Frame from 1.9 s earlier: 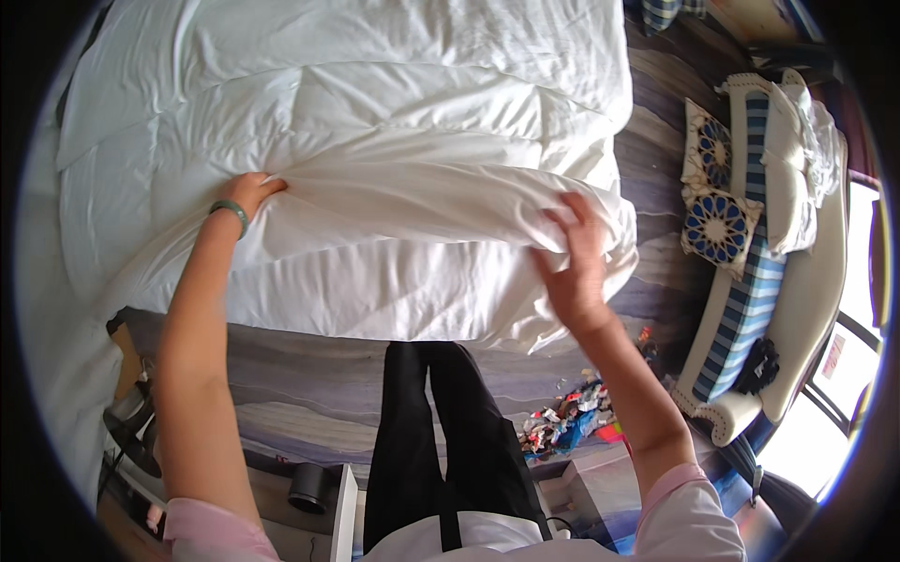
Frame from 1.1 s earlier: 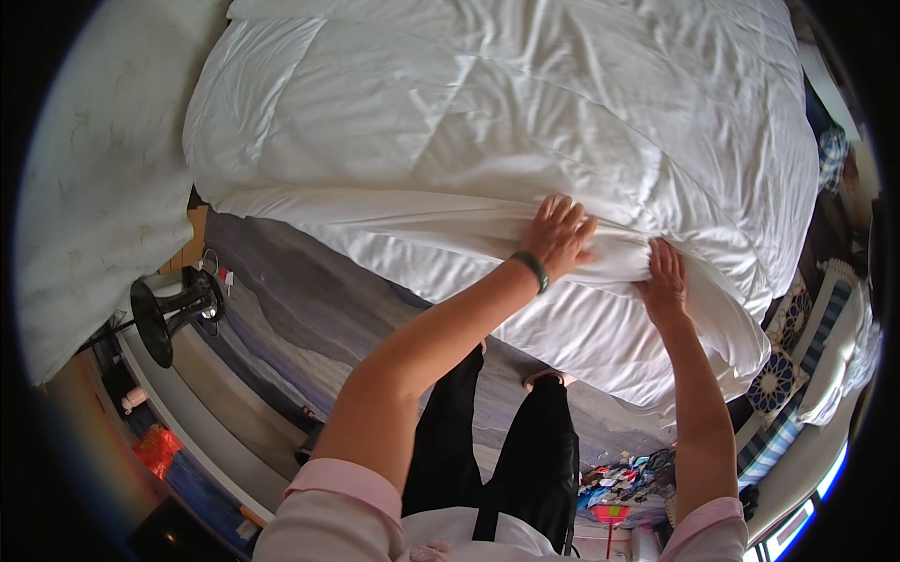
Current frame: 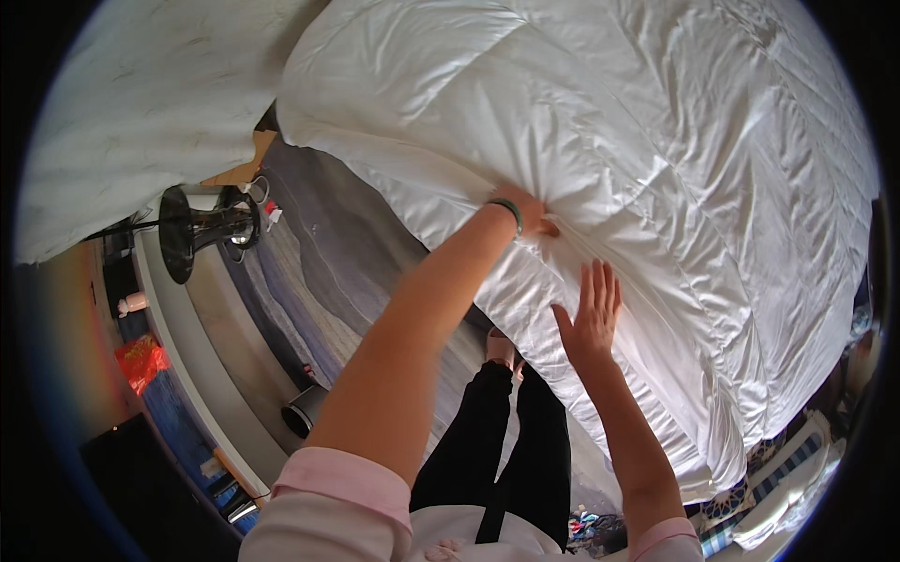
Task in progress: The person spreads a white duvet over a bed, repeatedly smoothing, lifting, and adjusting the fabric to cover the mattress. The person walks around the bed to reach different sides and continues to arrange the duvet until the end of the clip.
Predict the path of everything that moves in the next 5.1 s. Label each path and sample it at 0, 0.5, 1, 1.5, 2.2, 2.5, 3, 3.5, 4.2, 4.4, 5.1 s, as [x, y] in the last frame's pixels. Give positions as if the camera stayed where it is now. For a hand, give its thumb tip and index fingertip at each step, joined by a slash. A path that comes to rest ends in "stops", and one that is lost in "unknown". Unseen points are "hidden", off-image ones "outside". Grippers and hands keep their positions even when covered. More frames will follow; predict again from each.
white duvet: [605, 204] [569, 171] [514, 138] [493, 103] [462, 60] [456, 65] [434, 57] [428, 60] [407, 43] [499, 92] [441, 60]
left hand: [558, 235]/[531, 218] [527, 240]/[530, 206] [421, 127]/[421, 120] [371, 132]/[373, 113] [278, 45]/[282, 39] [306, 28]/[308, 29] [276, 108]/[282, 107] [270, 105]/[272, 100] outside [302, 34]/[305, 19] [300, 54]/[310, 55]
right hand: [560, 310]/[591, 269] [579, 275]/[592, 233] [586, 278]/[605, 234] [496, 198]/[494, 149] [497, 194]/[496, 149] [503, 200]/[503, 154] [516, 211]/[514, 159] [517, 211]/[516, 159] [509, 207]/[512, 157] [508, 213]/[512, 162] [509, 203]/[518, 169]

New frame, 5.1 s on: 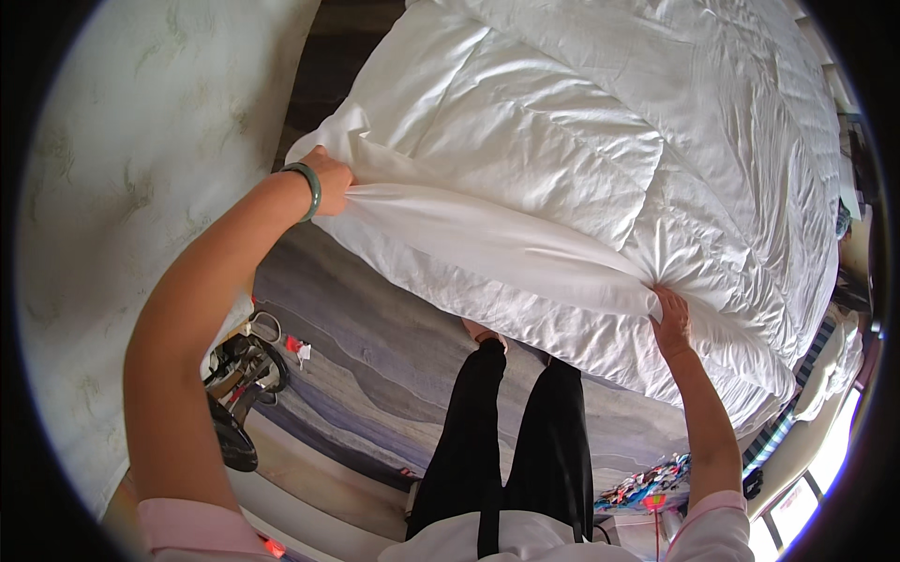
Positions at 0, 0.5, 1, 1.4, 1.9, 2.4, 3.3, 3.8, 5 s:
white duvet: [591, 197] [583, 199] [571, 197] [556, 194] [581, 198] [646, 210] [697, 252] [719, 262] [745, 257]
left hand: [336, 194]/[346, 187] [365, 107]/[349, 112] [307, 122]/[306, 97] [301, 135]/[306, 122] [383, 97]/[385, 61] [585, 235]/[611, 211] [631, 265]/[665, 250] [654, 213]/[674, 200] [728, 273]/[753, 250]
right hand: [652, 315]/[657, 286] [664, 268]/[676, 257] [666, 262]/[673, 253] [669, 262]/[675, 251] [665, 265]/[674, 256] [656, 262]/[664, 258] [734, 303]/[736, 303] [745, 294]/[755, 285] [762, 279]/[762, 282]

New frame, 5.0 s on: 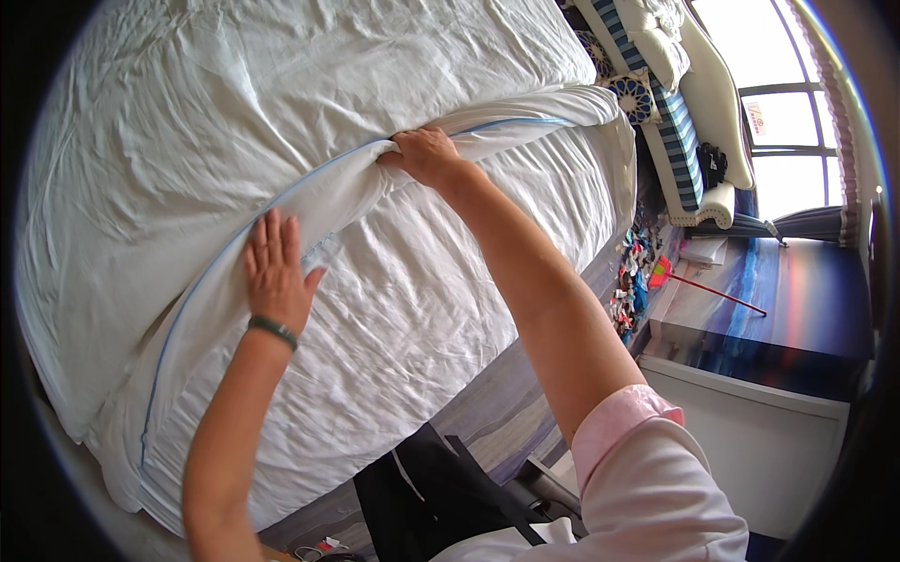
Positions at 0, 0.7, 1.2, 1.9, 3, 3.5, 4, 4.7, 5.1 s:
white duvet: [309, 211] [360, 157] [422, 117] [456, 101] [426, 123] [461, 103] [416, 126] [341, 172] [303, 174]
left hand: [307, 270]/[284, 217] [258, 192]/[251, 194] [385, 157]/[374, 106] [372, 120]/[347, 92] [338, 124]/[324, 101] [356, 113]/[345, 110] [360, 119]/[348, 114] [262, 224]/[256, 180] [252, 178]/[239, 163]
right hand: [380, 158]/[397, 148] [453, 145]/[457, 104] [418, 85]/[428, 88] [586, 132]/[607, 113] [595, 122]/[598, 97] [538, 60]/[535, 55] [480, 108]/[473, 70] [454, 68]/[438, 49] [456, 66]/[438, 34]

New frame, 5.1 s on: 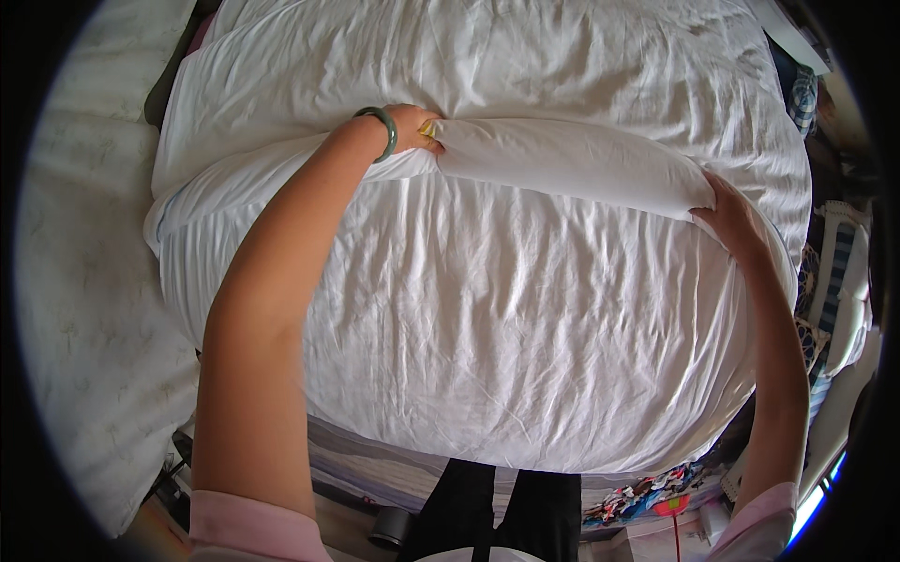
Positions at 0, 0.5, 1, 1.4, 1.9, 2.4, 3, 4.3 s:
white duvet: [485, 190] [449, 193] [443, 189] [440, 196] [388, 180] [333, 179] [349, 169] [228, 185]
left hand: [439, 154]/[441, 128] [443, 140]/[443, 110] [378, 160]/[369, 112] [373, 119]/[369, 96] [387, 119]/[382, 87] [268, 137]/[278, 109] [282, 114]/[302, 90] [166, 209]/[167, 204]
right hand: [693, 212]/[701, 165] [529, 160]/[532, 111] [535, 135]/[538, 103] [531, 80]/[535, 66] [430, 129]/[426, 81] [448, 116]/[451, 81] [343, 142]/[329, 90] [380, 98]/[368, 65]

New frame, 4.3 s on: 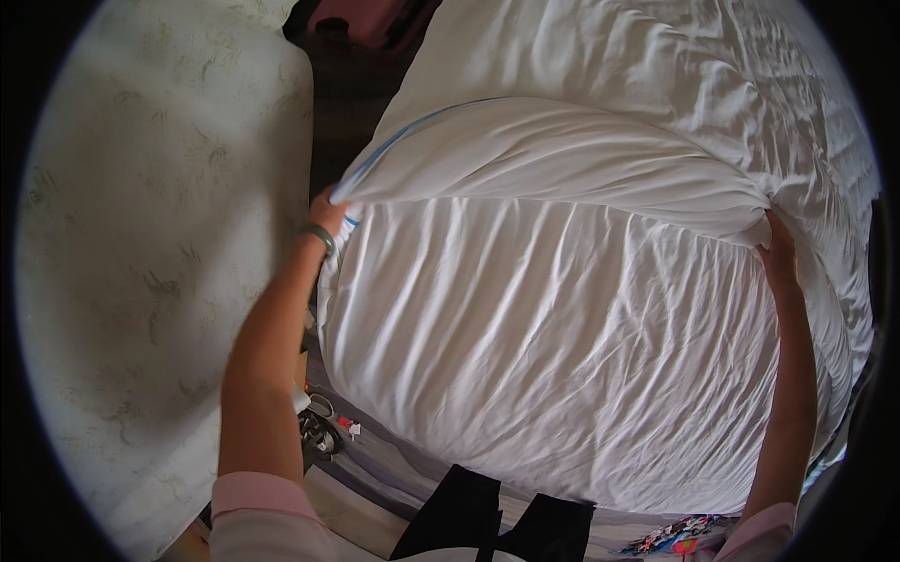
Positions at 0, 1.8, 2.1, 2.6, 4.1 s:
white duvet: [577, 239] [645, 269] [644, 258] [625, 248] [740, 304]
left hand: [355, 192]/[353, 182] [433, 174]/[443, 146] [467, 89]/[465, 50] [559, 168]/[592, 112] [677, 169]/[711, 118]
right hand: [766, 249]/[774, 216] [761, 266]/[770, 248] [770, 252]/[771, 228] [770, 249]/[768, 223] [748, 234]/[772, 201]

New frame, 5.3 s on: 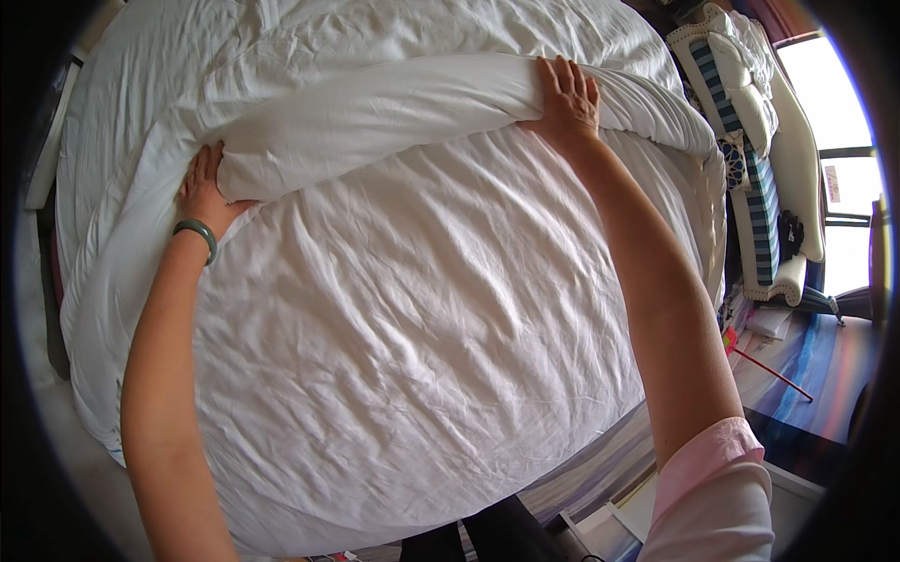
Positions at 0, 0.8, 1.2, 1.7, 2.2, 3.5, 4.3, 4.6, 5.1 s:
white duvet: [401, 225] [529, 164] [565, 156] [582, 140] [608, 132] [611, 104] [580, 115] [570, 131] [575, 132]
left hand: [247, 200]/[218, 139] [399, 135]/[387, 55] [357, 139]/[348, 59] [483, 124]/[491, 36] [532, 103]/[525, 48] [516, 100]/[495, 62] [664, 133]/[644, 142] [680, 115]/[657, 126] [663, 101]/[657, 115]
right hand: [518, 122]/[534, 55] [518, 107]/[524, 48] [637, 111]/[647, 69] [625, 102]/[625, 67] [642, 112]/[643, 71] [669, 109]/[653, 69] [635, 105]/[609, 85] [638, 99]/[612, 85] [652, 86]/[617, 73]

